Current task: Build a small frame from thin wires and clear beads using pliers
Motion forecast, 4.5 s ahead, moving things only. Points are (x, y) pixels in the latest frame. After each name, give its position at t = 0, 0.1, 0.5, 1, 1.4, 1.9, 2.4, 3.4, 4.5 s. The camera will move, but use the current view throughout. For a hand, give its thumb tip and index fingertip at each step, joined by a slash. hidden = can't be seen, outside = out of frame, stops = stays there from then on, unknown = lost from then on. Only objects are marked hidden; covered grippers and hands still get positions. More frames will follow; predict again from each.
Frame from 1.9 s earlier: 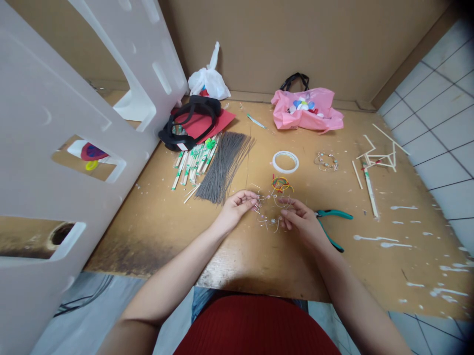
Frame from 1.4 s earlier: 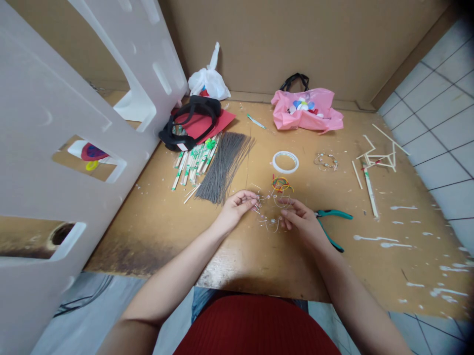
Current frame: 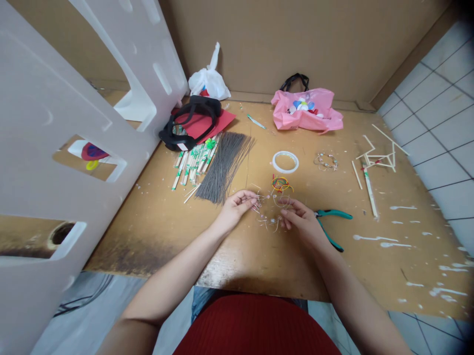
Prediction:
thin wire frame with clear beads: (270, 210) (270, 210) (270, 210) (269, 209) (268, 208) (267, 210) (269, 212) (272, 221) (269, 221)
left hand: (258, 200)/(257, 198) (258, 200)/(257, 198) (258, 200)/(256, 198) (257, 199)/(256, 197) (257, 199)/(255, 197) (257, 199)/(255, 198) (259, 200)/(256, 200) (271, 219)/(274, 219) (264, 205)/(265, 203)
right hand: (281, 210)/(278, 202) (281, 210)/(278, 202) (284, 209)/(278, 201) (292, 201)/(279, 201) (286, 206)/(280, 200) (275, 222)/(277, 198) (281, 211)/(280, 203) (275, 221)/(273, 207) (274, 221)/(272, 208)

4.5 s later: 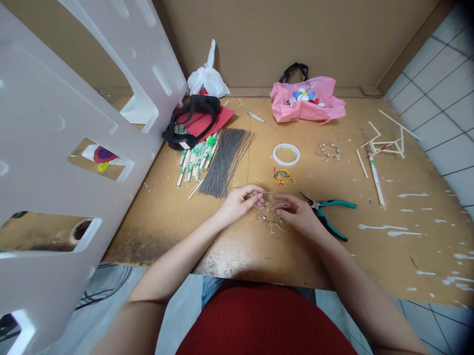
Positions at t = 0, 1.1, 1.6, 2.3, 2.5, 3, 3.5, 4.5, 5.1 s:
left hand: (264, 196)/(265, 195) (267, 210)/(271, 208) (270, 212)/(272, 208) (272, 214)/(271, 215) (273, 214)/(272, 215) (273, 216)/(271, 217) (270, 213)/(267, 216) (269, 217)/(272, 217) (266, 201)/(262, 205)
right hand: (275, 212)/(273, 199) (280, 209)/(274, 209) (279, 210)/(275, 212) (278, 211)/(272, 209) (277, 210)/(273, 210) (278, 212)/(272, 209) (278, 213)/(272, 212) stops

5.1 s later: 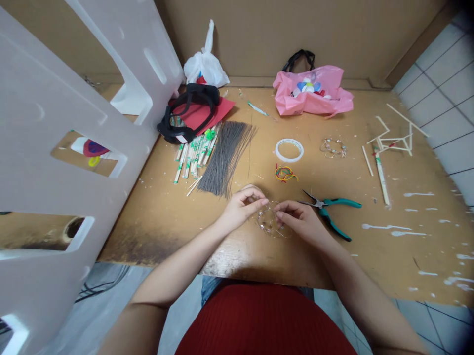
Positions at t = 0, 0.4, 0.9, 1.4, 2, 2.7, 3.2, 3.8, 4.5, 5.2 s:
thin wire frame with clear beads: (270, 217) (273, 217) (275, 211) (273, 214) (268, 216) (266, 214) (265, 214) (266, 220) (262, 222) (258, 223)
left hand: (269, 201)/(264, 204) (267, 200)/(266, 194) (269, 214)/(265, 214) (265, 203)/(265, 204) (271, 204)/(266, 206) (268, 199)/(262, 202) (268, 201)/(265, 204) (270, 205)/(270, 205) (266, 202)/(269, 200) (263, 201)/(270, 199)
right hand: (277, 214)/(274, 213) (278, 209)/(277, 208) (280, 206)/(280, 205) (278, 209)/(279, 208) (273, 214)/(273, 211) (272, 218)/(270, 211) (273, 213)/(271, 206) (272, 215)/(273, 217) (266, 219)/(268, 221) (330, 223)/(329, 198)

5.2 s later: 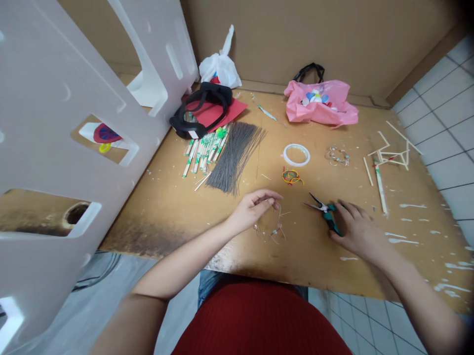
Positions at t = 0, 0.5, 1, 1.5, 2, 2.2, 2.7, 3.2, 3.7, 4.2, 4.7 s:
thin wire frame with clear beads: (270, 221) (269, 225) (268, 232) (266, 235) (266, 233) (266, 233) (266, 230) (270, 226) stops
teal-handled needle-nose pliers: (330, 211) (331, 224) (320, 229) (308, 234) (306, 235) (306, 235) (314, 231) (310, 232) stops
left hand: (277, 200)/(282, 199) (278, 202)/(283, 199) (280, 206)/(286, 207) (280, 208)/(286, 209) (280, 207)/(286, 208) (279, 207)/(286, 208) (274, 206)/(282, 207) (272, 210)/(286, 210) stops
right hand: (332, 227)/(332, 203) (339, 234)/(327, 221) unknown

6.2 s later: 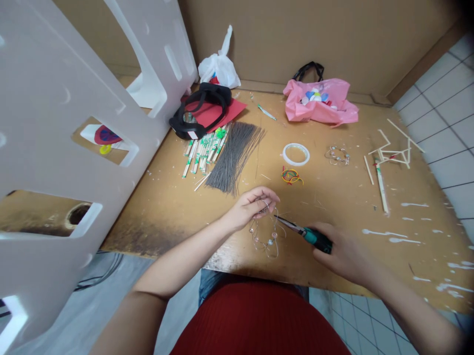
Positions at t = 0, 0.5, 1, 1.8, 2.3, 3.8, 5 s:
thin wire frame with clear beads: (266, 230) (267, 233) (267, 233) (270, 214) (272, 211) (292, 214) (287, 216)
teal-handled needle-nose pliers: (307, 234) (305, 237) (305, 237) (315, 216) (324, 210) stops
left hand: (273, 200)/(277, 201) (274, 204)/(279, 204) (275, 204)/(280, 205) (269, 195)/(271, 192) (267, 194)/(270, 191) (282, 207)/(284, 198) (292, 231)/(289, 193)
right hand: (320, 244)/(306, 231) (318, 247)/(303, 238) (315, 248)/(303, 241) (316, 224)/(316, 210) (294, 210)/(287, 208) (302, 191)/(304, 211) (277, 225)/(296, 193)

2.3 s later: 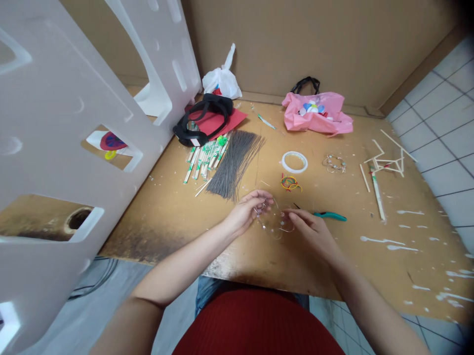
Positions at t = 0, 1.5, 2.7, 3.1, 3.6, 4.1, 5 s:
thin wire frame with clear beads: (271, 217) (291, 221) (286, 222) (281, 216) stops
left hand: (267, 200)/(269, 197) (281, 213)/(283, 204) (291, 237)/(288, 199) (277, 209)/(287, 201) (278, 205)/(286, 205) (278, 205)/(285, 201) (277, 203)/(272, 204)
right hand: (293, 216)/(286, 214) (301, 198)/(303, 217) (276, 231)/(295, 200) (292, 221)/(292, 200) (290, 212)/(283, 218) (288, 212)/(285, 221) (292, 208)/(291, 210)

